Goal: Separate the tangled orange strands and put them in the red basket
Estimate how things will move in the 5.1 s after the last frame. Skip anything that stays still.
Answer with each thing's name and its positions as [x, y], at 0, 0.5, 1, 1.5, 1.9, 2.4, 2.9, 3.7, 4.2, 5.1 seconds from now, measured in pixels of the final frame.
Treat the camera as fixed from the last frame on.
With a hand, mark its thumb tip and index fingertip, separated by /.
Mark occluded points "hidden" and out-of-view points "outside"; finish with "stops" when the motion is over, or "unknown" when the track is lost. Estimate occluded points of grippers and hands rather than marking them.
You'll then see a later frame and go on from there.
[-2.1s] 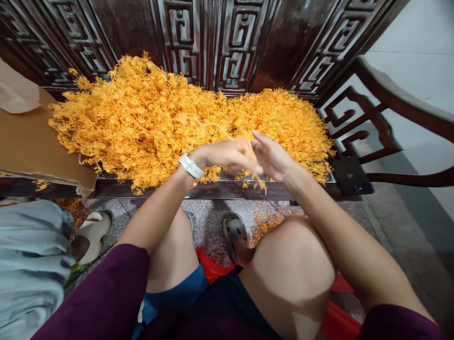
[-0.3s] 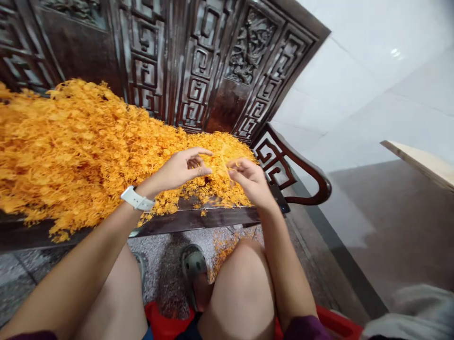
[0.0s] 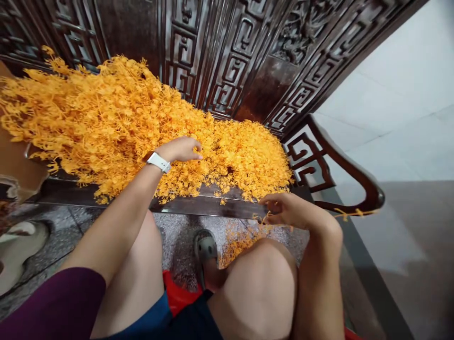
orange plastic sprig: hidden [212, 160] [234, 161] [229, 156] [225, 141] [212, 120] [186, 120] [222, 135] [209, 131] [206, 129]
left hand: [201, 157]/[200, 152] [213, 161]/[212, 163] [238, 157]/[234, 161] [234, 165]/[233, 152] [231, 125]/[224, 136] [214, 110]/[208, 122] [191, 109]/[185, 121] [225, 126]/[221, 134] [211, 123]/[208, 130] [212, 120]/[207, 128]
right hand: [268, 221]/[261, 209] [236, 197]/[231, 187] [232, 161]/[236, 167] [267, 150]/[266, 158] [272, 150]/[271, 157] [247, 165]/[245, 166] [234, 211]/[225, 208] [234, 165]/[234, 172] [266, 154]/[251, 157] [236, 274]/[228, 271]

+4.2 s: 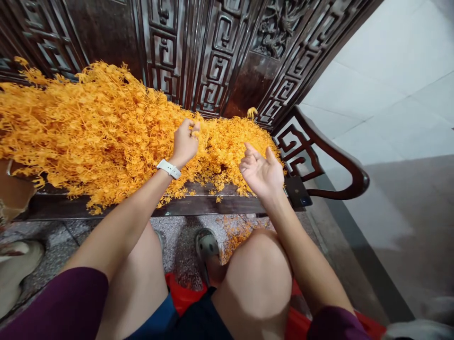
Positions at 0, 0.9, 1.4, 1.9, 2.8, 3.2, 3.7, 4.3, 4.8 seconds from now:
orange plastic sprig: [197, 132] [194, 130] [205, 137] [197, 134] [186, 129] [218, 143] [193, 125] [219, 156] [192, 129]
left hand: [198, 125]/[196, 131] [199, 121]/[195, 129] [211, 129]/[206, 137] [201, 126]/[198, 131] [191, 119]/[188, 127] [218, 141]/[215, 144] [196, 122]/[195, 126] [220, 146]/[217, 148] [197, 125]/[194, 130]
right hand: [253, 150]/[239, 154] [231, 269]/[223, 267] [231, 174]/[228, 177] [252, 145]/[236, 149] [231, 205]/[226, 207] [229, 158]/[232, 152] [218, 259]/[217, 260] [216, 171]/[218, 162] [226, 255]/[218, 249]

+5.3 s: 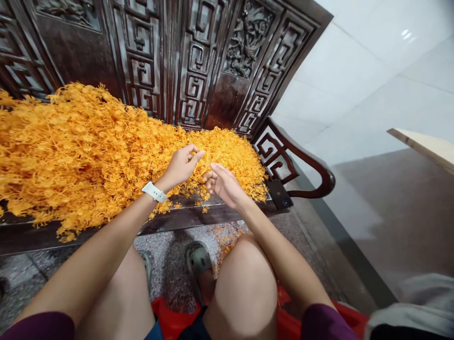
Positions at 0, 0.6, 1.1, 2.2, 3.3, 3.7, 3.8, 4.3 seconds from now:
orange plastic sprig: [199, 159] [177, 140] [197, 153] [204, 165] [209, 166] [214, 173] [216, 174] [213, 168]
left hand: [205, 152]/[200, 158] [184, 136]/[182, 141] [200, 147]/[194, 149] [188, 151]/[194, 155] [212, 162]/[206, 170] [218, 172]/[201, 182] [218, 171]/[201, 182] [214, 169]/[215, 171]
right hand: [212, 164]/[210, 167] [240, 308]/[233, 300] [224, 163]/[221, 156] [199, 204]/[196, 211] [212, 167]/[210, 164] [208, 175]/[210, 175] [208, 176]/[213, 174] [214, 170]/[219, 166]

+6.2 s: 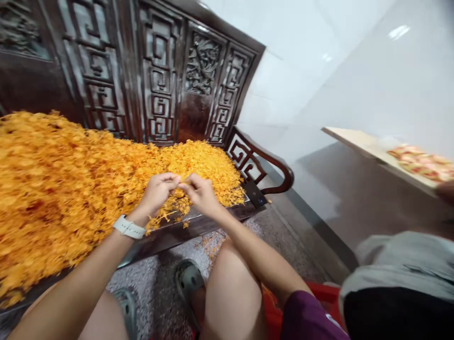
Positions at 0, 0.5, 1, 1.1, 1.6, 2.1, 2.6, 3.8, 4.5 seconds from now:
orange plastic sprig: [179, 185] [150, 170] [193, 167] [195, 163] [200, 160] [171, 169] [170, 164] [163, 167] [186, 174]
left hand: [184, 181]/[180, 186] [154, 158]/[154, 161] [192, 153]/[189, 160] [194, 149]/[192, 157] [192, 145]/[191, 153] [167, 157]/[165, 159] [164, 155]/[165, 156] [158, 156]/[158, 158] [189, 167]/[186, 166]
right hand: [181, 184]/[186, 188] [239, 182]/[217, 187] [206, 177]/[209, 166] [206, 178]/[208, 168] [218, 169]/[214, 173] [198, 208]/[198, 218] [202, 165]/[202, 165] [200, 172]/[187, 174] [187, 188]/[190, 199]

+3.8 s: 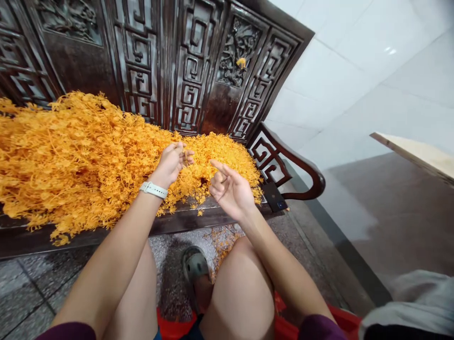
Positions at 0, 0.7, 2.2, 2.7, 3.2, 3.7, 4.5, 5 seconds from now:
orange plastic sprig: [187, 154] [210, 163] [245, 171] [252, 172] hidden hidden hidden hidden
orange plastic sprig: hidden hidden hidden hidden [205, 172] [205, 173] [176, 159] [201, 168]
left hand: [184, 143]/[185, 145] [215, 156]/[212, 155] [209, 168]/[212, 173] [229, 186]/[225, 194] [209, 158]/[210, 160] [209, 159]/[205, 161] [182, 148]/[179, 150] [211, 166]/[205, 163]
right hand: [226, 163]/[212, 163] [210, 177]/[210, 189] [243, 159]/[239, 167] [239, 162]/[235, 169] [235, 167]/[239, 163] [212, 175]/[213, 179] [225, 164]/[212, 167] [208, 172]/[209, 174]

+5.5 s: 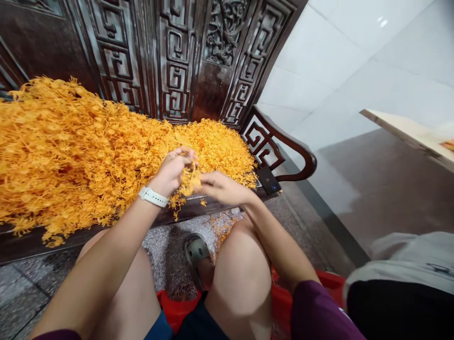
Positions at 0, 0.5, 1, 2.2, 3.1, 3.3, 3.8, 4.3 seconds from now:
orange plastic sprig: [190, 170] [170, 153] [183, 154] [181, 157] [165, 150] [178, 155] [190, 158] [147, 140]
left hand: [192, 155]/[186, 149] [178, 136]/[175, 139] [205, 147]/[199, 146] [182, 136]/[179, 141] [165, 132]/[163, 136] [182, 137]/[178, 140] [190, 141]/[188, 144] [157, 129]/[152, 132]
right hand: [190, 209]/[200, 211] [225, 145]/[213, 149] [200, 161]/[205, 165] [193, 164]/[195, 166] [218, 146]/[209, 147] [197, 162]/[199, 159] [192, 168]/[198, 173] [192, 276]/[186, 265]

